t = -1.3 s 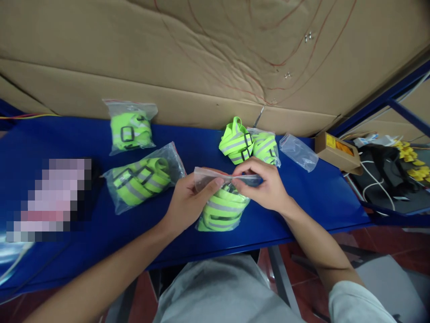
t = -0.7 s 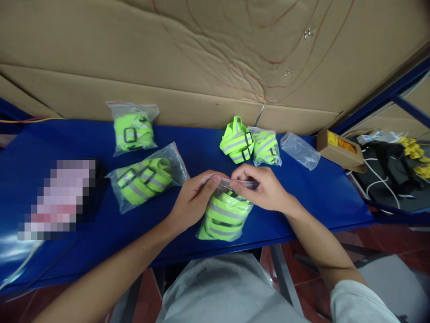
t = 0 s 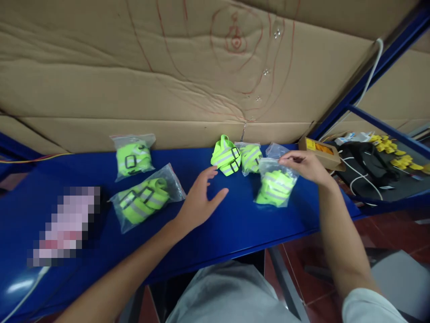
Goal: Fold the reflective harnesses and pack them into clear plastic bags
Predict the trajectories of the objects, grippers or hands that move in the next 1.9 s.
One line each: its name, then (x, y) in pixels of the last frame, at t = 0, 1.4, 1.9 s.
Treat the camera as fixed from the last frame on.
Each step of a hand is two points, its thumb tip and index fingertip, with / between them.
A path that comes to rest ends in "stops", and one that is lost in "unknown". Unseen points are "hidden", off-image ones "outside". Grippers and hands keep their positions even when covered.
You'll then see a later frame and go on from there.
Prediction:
clear bag with folded green harness: (276, 184) hidden (290, 170)
neon green reflective harness: (226, 156) (248, 169) (273, 128)
left hand: (227, 189)/(219, 167) (226, 194)/(213, 154) (221, 197)/(219, 183)
right hand: (278, 162)/(278, 163) (252, 132)/(247, 138) (312, 51)/(293, 65)

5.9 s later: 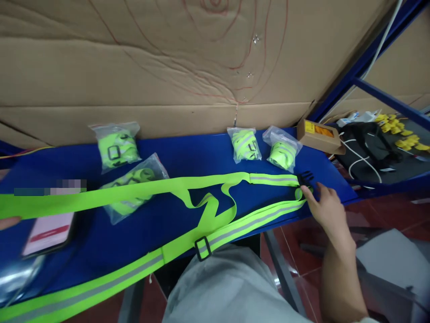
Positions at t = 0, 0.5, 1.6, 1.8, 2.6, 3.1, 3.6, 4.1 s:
neon green reflective harness: (205, 211) (197, 223) (221, 228) (225, 223) (196, 199) (212, 208) (201, 213) (196, 210)
right hand: (302, 185)/(311, 181) (288, 172)/(290, 161) (236, 207)/(229, 186) (235, 205)/(230, 171) (215, 97)/(183, 132) (208, 154)/(207, 158) (198, 178)/(194, 143) (181, 164)/(200, 163)

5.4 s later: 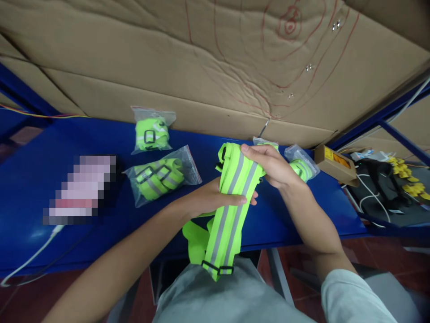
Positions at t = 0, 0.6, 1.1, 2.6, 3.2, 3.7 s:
neon green reflective harness: (227, 206) (232, 206) (232, 206) (234, 177) (247, 162) (231, 170)
left hand: (252, 205)/(257, 197) (248, 200)/(254, 185) (252, 200)/(254, 202) (248, 196)/(245, 189) (244, 188)/(238, 183) (243, 188)/(236, 186)
right hand: (239, 147)/(236, 164) (225, 171)/(223, 154) (234, 157)/(228, 153) (235, 164)/(228, 149) (251, 153)/(244, 144) (231, 157)/(228, 143)

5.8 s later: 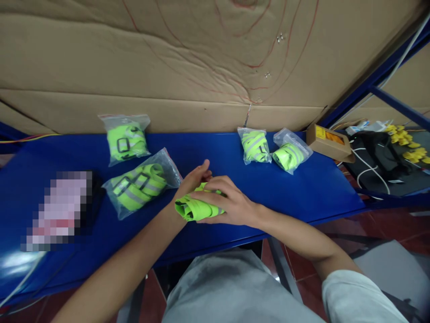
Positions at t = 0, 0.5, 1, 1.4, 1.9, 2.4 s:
neon green reflective harness: (200, 205) (225, 167) (217, 170) (231, 185) (224, 183) (217, 173)
clear plastic zip bag: (293, 142) (293, 142) (271, 133) (253, 127) (223, 153) (224, 138)
left hand: (213, 159)/(210, 180) (224, 180)/(222, 157) (227, 174)/(217, 161) (238, 197)/(228, 178) (231, 190)/(228, 169) (225, 177)/(216, 165)
right hand: (198, 222)/(190, 197) (233, 166)/(236, 151) unknown

